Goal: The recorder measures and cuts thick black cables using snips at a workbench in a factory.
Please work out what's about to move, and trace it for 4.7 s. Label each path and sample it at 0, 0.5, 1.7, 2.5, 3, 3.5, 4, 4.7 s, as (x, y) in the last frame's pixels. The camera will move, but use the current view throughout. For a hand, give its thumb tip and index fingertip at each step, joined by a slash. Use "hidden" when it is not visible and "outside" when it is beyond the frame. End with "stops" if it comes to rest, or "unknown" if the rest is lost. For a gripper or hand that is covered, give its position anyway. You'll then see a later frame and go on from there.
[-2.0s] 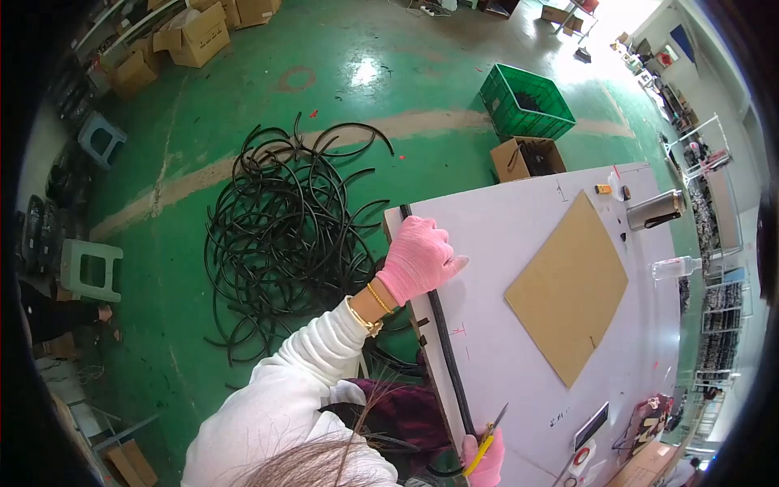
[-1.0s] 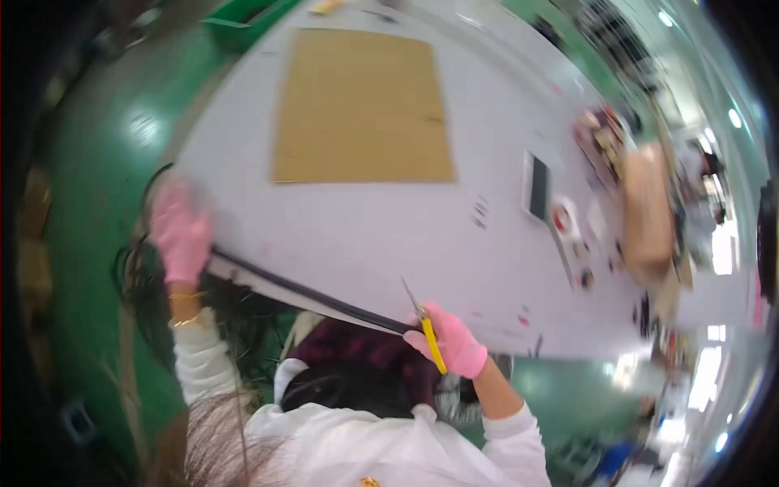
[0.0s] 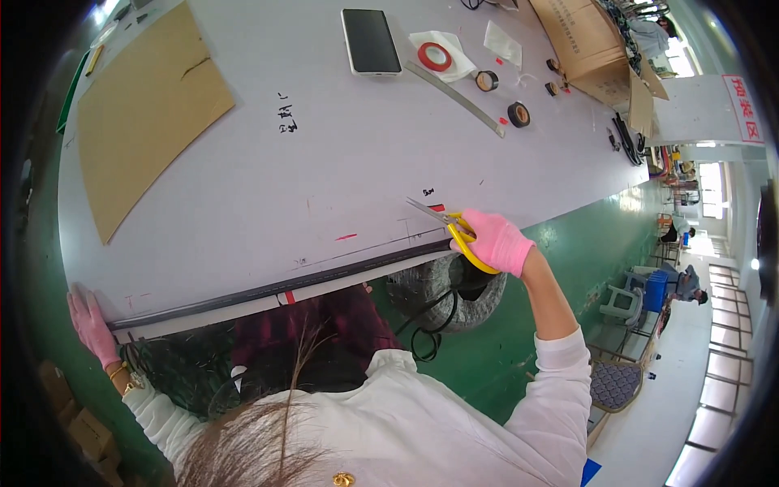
yellow-handled snips: (460, 231) (454, 227) (437, 221) (427, 344) (422, 342) (417, 341) (422, 351) (468, 330)
long thick black cable: (286, 285) (287, 284) (299, 272) (451, 287) (450, 294) (451, 295) (469, 310) (443, 314)
length of black cable: hidden hidden hidden hidden hidden hidden (265, 332) (225, 392)
left hand: (88, 295)/(73, 283) (87, 294)/(73, 281) (439, 237)/(422, 225) (430, 293)/(429, 289) (427, 302)/(426, 294) (426, 303)/(424, 295) (440, 320)/(463, 308) (421, 378)/(444, 310)
right hand: (454, 241)/(465, 228) (452, 239)/(465, 224) (446, 230)/(452, 221) (414, 341)/(409, 339) (408, 335)/(399, 344) (408, 337)/(398, 339) (406, 352)/(406, 353) (427, 331)/(455, 325)

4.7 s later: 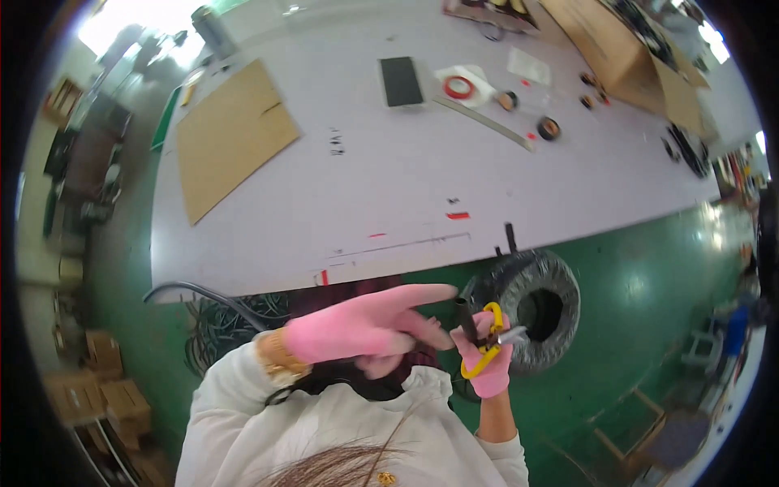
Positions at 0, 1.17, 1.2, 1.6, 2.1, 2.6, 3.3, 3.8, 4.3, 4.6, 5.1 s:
yellow-handled snips: (492, 341) (349, 288) (338, 297) (318, 292) (314, 254) (326, 235) (324, 251) (502, 261) (498, 244) (492, 245) (488, 242)
long thick black cable: (466, 320) (203, 278) (198, 280) (216, 292) (231, 273) (232, 263) (235, 275) (301, 293) (330, 281) stops
left hand: (399, 350)/(443, 298) (124, 278)/(131, 271) (130, 277)/(136, 269) (158, 258)/(149, 262) (183, 258)/(185, 275) (180, 256)/(185, 275) (187, 258)/(167, 254) (170, 271)/(156, 260) (163, 271)/(154, 259) stops
right hand: (449, 337)/(478, 333) (323, 309)/(329, 298) (316, 311)/(321, 300) (321, 293)/(316, 286) (309, 252)/(302, 245) (316, 250)/(318, 222) (316, 272)/(317, 256) (487, 286)/(491, 279) (489, 252)/(502, 240) stops

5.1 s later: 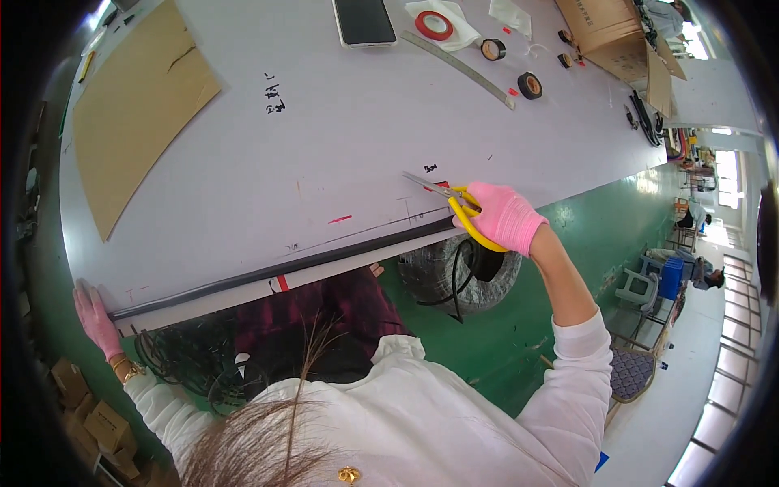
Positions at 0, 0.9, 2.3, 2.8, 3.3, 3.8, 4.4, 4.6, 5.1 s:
yellow-handled snips: (460, 207) (446, 198) (422, 324) (417, 325) (417, 327) (414, 323) (412, 319) (420, 322) (424, 327)
long thick black cable: (282, 269) (283, 242) (443, 267) (438, 267) (440, 269) (442, 265) (447, 266) stops
left hand: (92, 292)/(78, 279) (438, 222)/(427, 209) (416, 282)/(413, 275) (410, 283)/(409, 274) (412, 285)/(408, 275) (414, 281)/(411, 268) (412, 284)/(414, 226) (415, 284)/(423, 230) (414, 286)/(432, 238)
right hand: (459, 217)/(470, 201) (453, 201)/(465, 196) (413, 316)/(404, 326) (408, 315)/(397, 331) (401, 327)/(402, 330) (399, 320)/(408, 327) (391, 321)/(404, 324) (406, 321)/(407, 326) (403, 339)/(403, 335)

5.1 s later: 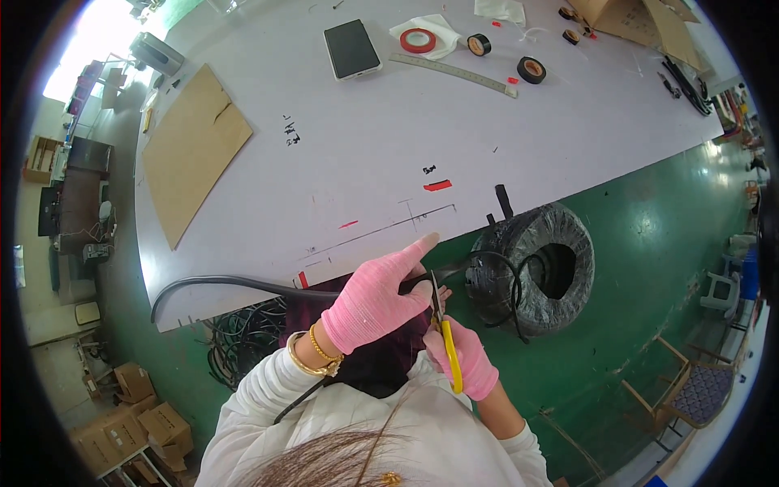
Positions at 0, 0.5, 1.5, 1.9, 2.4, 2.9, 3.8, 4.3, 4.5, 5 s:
yellow-handled snips: (446, 334) (445, 342) (484, 339) (477, 353) (426, 377) (378, 379) (337, 367) (484, 275) (463, 243) (449, 227)
long thick black cable: (453, 268) (451, 277) (449, 313) (464, 339) (422, 366) (340, 356) (269, 361) (173, 344) (165, 255) (211, 226)
length of black cable: hidden (264, 288) (232, 320) (228, 346) (194, 370) hidden hidden hidden hidden hidden
left hand: (415, 284)/(432, 235) (415, 298)/(451, 278) (405, 343)/(449, 294) (419, 358)/(455, 330) (320, 385)/(357, 360) (299, 410)/(301, 366) (206, 358)/(222, 347) (105, 350)/(111, 354) (126, 320)/(132, 309) (175, 274)/(173, 276)
right hand: (422, 345)/(423, 341) (421, 346)/(432, 354) (452, 337)/(465, 330) (462, 379)/(460, 373) (427, 410)/(438, 394) (335, 368)/(350, 370) (322, 337)/(310, 336) (449, 298)/(473, 288) (427, 245)/(441, 242) (434, 208)/(431, 206)

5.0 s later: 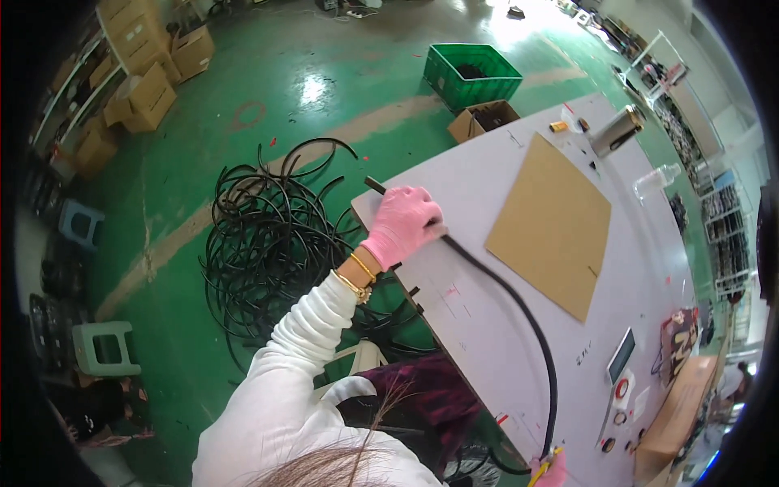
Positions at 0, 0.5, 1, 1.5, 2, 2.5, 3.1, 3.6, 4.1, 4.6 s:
yellow-handled snips: (544, 468) (586, 408) (593, 415) (583, 429) (572, 442) (560, 455) (544, 479) (536, 471) (534, 461) (538, 454)
long thick black cable: (517, 298) (508, 285) (483, 312) (484, 316) (480, 316) (485, 336) (488, 403) (481, 400) (481, 394) (498, 392)
left hand: (440, 226)/(435, 219) (445, 238)/(421, 237) (440, 233)/(418, 235) (438, 229)/(418, 232) (435, 225)/(414, 231) (421, 218)/(424, 183) (391, 182)/(398, 154) (386, 175)/(396, 149) (388, 171)/(397, 147) (531, 462)/(537, 453)
right hand: (554, 459)/(549, 452) (580, 390)/(580, 396) (587, 423)/(583, 420) (573, 423)/(579, 427) (568, 426)/(573, 433) (542, 451)/(544, 448) (533, 479)/(541, 480) (530, 471)/(536, 472) (533, 463)/(535, 468) (539, 457)/(538, 458)

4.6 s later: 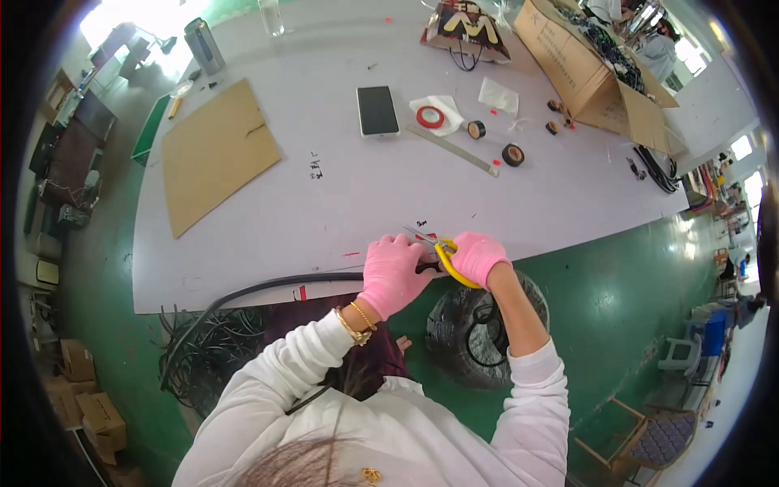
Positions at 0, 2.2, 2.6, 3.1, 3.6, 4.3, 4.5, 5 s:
yellow-handled snips: (446, 253) (400, 358) (401, 357) (400, 358) (404, 372) (418, 346) (378, 336) (308, 326)
long thick black cable: (298, 279) (411, 315) (412, 314) (413, 314) (425, 327) (396, 314) (353, 299) (203, 306)
left hand: (430, 272)/(424, 259) (385, 321)/(387, 311) (382, 319)/(378, 306) (377, 319)/(388, 294) (376, 336)/(427, 330) (206, 330)/(221, 286) (167, 328)/(158, 295) (148, 289)/(157, 281)
right hand: (447, 255)/(458, 253) (365, 364)/(380, 330) (377, 355)/(382, 334) (375, 356)/(383, 355) (373, 377)/(386, 373) (376, 344)/(398, 336) (345, 333)/(365, 329) (293, 336)/(294, 317)

